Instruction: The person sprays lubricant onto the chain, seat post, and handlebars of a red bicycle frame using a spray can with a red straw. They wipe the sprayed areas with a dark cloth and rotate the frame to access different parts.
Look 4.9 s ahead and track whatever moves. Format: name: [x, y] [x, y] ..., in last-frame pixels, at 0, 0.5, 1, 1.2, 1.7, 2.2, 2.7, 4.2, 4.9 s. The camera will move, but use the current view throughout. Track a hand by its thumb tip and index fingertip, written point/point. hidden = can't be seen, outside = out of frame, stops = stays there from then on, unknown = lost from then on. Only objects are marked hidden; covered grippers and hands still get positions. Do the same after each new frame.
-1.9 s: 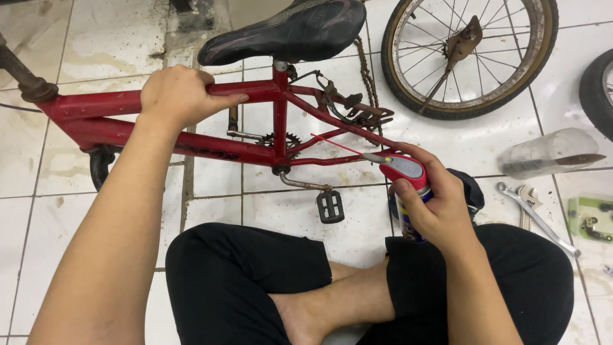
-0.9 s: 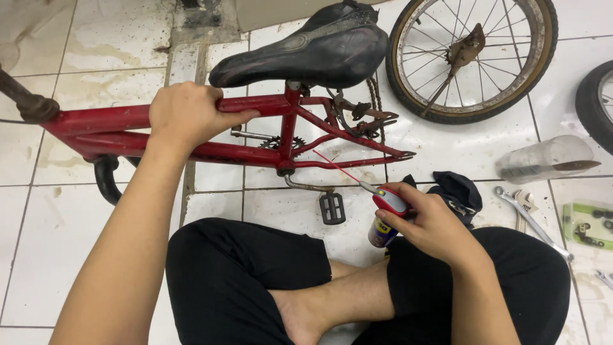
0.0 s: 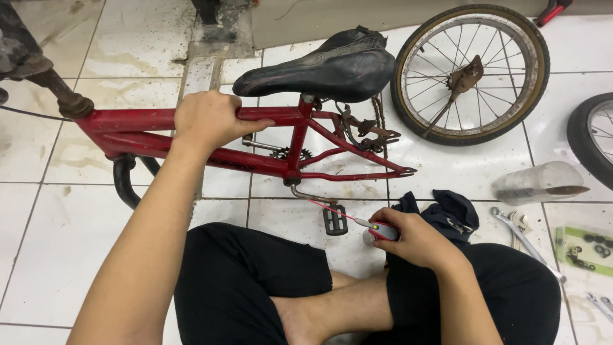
red bicycle frame with black saddle: [287, 120] [288, 125] [284, 118] [286, 120] [283, 128] [288, 140] [290, 134] [290, 120] [296, 115]
left hand: [267, 129]/[233, 123] [270, 137]/[235, 128] [275, 132]/[237, 115] [274, 132]/[235, 122] [274, 138]/[230, 134] [271, 151]/[233, 143] [272, 142]/[231, 133] [271, 131]/[226, 119] [272, 125]/[226, 113]
right hand: [375, 246]/[371, 225] [385, 158]/[386, 152] [321, 94]/[329, 39] [319, 93]/[328, 44] [323, 86]/[329, 46] [330, 107]/[335, 67] [328, 103]/[341, 66] [377, 178]/[378, 155] [379, 254]/[371, 214]

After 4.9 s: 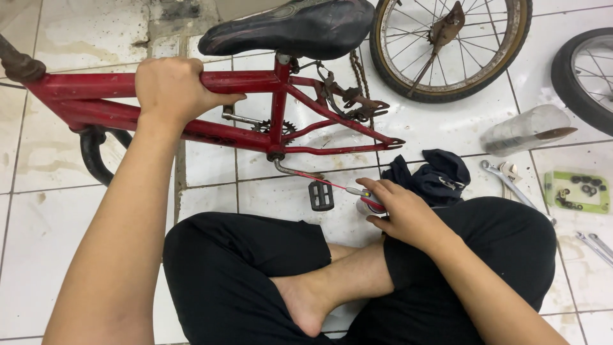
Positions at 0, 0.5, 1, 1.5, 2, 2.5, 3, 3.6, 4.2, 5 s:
red bicycle frame with black saddle: [268, 86] [268, 85] [265, 96] [263, 106] [264, 101] [242, 142] [230, 142] [232, 158] [238, 169] [235, 200]
WD-40 spray can with red straw: [371, 204] [394, 186] [455, 180] [410, 190] [457, 161] [461, 141] [457, 132] [449, 77] [440, 108] [435, 147]
left hand: [244, 100]/[191, 92] [243, 97]/[187, 91] [239, 107]/[185, 105] [227, 120]/[193, 106] [239, 114]/[187, 112] [215, 142]/[165, 137] [216, 140]/[166, 136] [174, 157]/[176, 156] [195, 151]/[185, 168] [195, 190]/[193, 205]
right hand: [370, 220]/[359, 181] [393, 193]/[423, 157] [480, 158]/[503, 136] [406, 200]/[414, 160] [458, 160]/[471, 132] [455, 137]/[475, 112] [450, 132]/[469, 106] [463, 32]/[463, 22] [444, 85]/[431, 76] [430, 129]/[415, 123]

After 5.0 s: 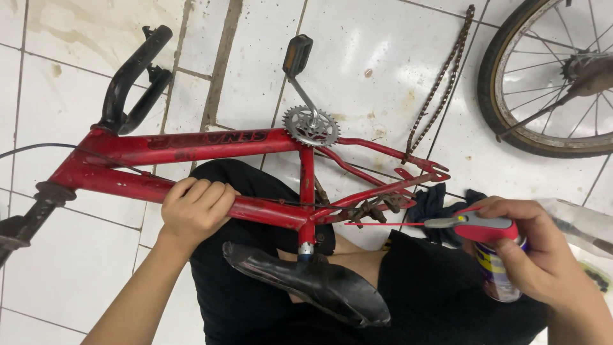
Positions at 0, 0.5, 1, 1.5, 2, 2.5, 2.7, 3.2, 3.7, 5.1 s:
red bicycle frame with black saddle: [268, 206] [261, 211] [252, 226] [259, 216] [285, 192] [294, 165] [296, 160] stops
WD-40 spray can with red straw: [493, 257] [491, 284] [473, 302] [459, 297] [481, 277] [509, 245] [527, 226] [517, 208] [520, 208] [523, 206]
left hand: [231, 184]/[225, 195] [217, 195]/[223, 205] [204, 214]/[216, 219] [211, 206]/[222, 210] [233, 187]/[247, 188] [249, 167]/[263, 169] [250, 162]/[265, 164] stops
right hand: [502, 243]/[489, 217] [486, 268]/[477, 239] [461, 289]/[455, 259] [455, 292]/[454, 265] [498, 270]/[499, 246] [525, 231]/[535, 212] [533, 200]/[535, 181] [502, 184]/[503, 164] [505, 185]/[506, 167] [552, 183]/[566, 145]

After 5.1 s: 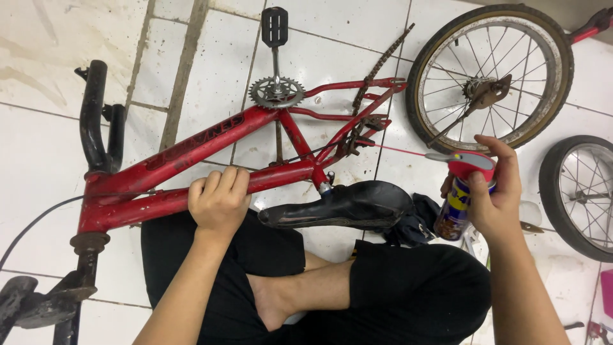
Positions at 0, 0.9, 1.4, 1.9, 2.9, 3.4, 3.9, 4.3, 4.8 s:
red bicycle frame with black saddle: [268, 175] [265, 179] [262, 184] [265, 179] [256, 183] [245, 188] [228, 130] [232, 127] [253, 116]
WD-40 spray can with red straw: [460, 196] [427, 180] [427, 183] [429, 188] stops
left hand: [223, 181]/[239, 182] [236, 182]/[236, 187] [234, 190]/[235, 192] [238, 182]/[238, 186] [177, 195]/[156, 195] [145, 179]/[118, 180] [150, 93]/[107, 91] [164, 60]/[110, 60] [170, 55]/[145, 86]
right hand: [475, 171]/[478, 143] [444, 173]/[460, 169] [435, 179]/[456, 170] [447, 195]/[451, 182] [369, 215]/[378, 209] [353, 229]/[352, 228] [374, 149]/[365, 175] [392, 124]/[371, 146] [417, 89]/[388, 116]

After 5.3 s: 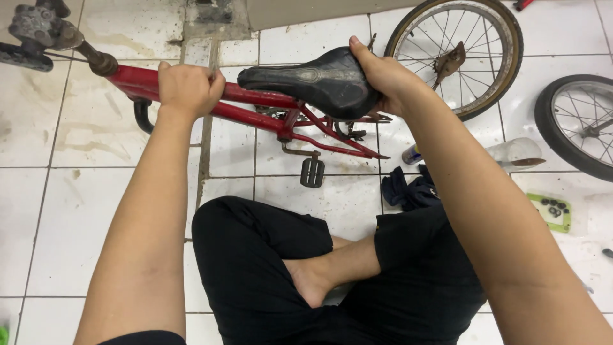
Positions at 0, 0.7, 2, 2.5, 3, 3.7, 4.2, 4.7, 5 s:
red bicycle frame with black saddle: [263, 101] [267, 101] [272, 117] [269, 121] [263, 128] [273, 116] [261, 133] [248, 146] [249, 145]
WD-40 spray can with red straw: [413, 153] [413, 153] [413, 153] [413, 153] [413, 153] [444, 126] [440, 145] [434, 150] [434, 150]
left hand: [217, 72]/[209, 90] [225, 71]/[217, 79] [205, 86]/[208, 87] [211, 75]/[211, 80] [212, 84]/[211, 81] [213, 79]/[211, 79] [211, 83]/[210, 84] [199, 87]/[199, 89] [201, 86]/[200, 89]
right hand: [350, 37]/[352, 75] [352, 44]/[340, 77] [370, 126]/[364, 119] [366, 133]/[362, 128] [426, 154]/[453, 110] [469, 110]/[484, 90] [436, 126]/[436, 115] [426, 133]/[426, 123] [426, 133]/[427, 123]

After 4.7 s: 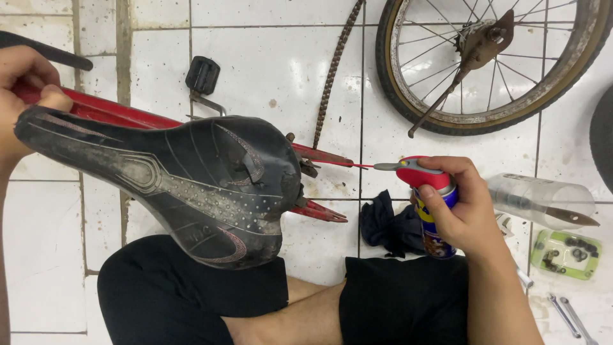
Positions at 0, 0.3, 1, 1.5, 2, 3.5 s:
red bicycle frame with black saddle: [163, 174] [163, 174] [162, 172] [160, 169] [159, 164] [192, 112]
WD-40 spray can with red straw: [433, 208] [433, 210] [434, 213] [438, 211] [440, 170] [412, 193]
left hand: [55, 91]/[54, 96] [55, 91]/[52, 97] [57, 91]/[54, 95] [57, 90]/[54, 93] [56, 91]/[52, 92] [74, 56]/[61, 64]
right hand: [423, 188]/[427, 168] [424, 190]/[428, 171] [425, 192]/[431, 172] [431, 190]/[436, 168] [429, 160]/[457, 135] [439, 183]/[429, 183]

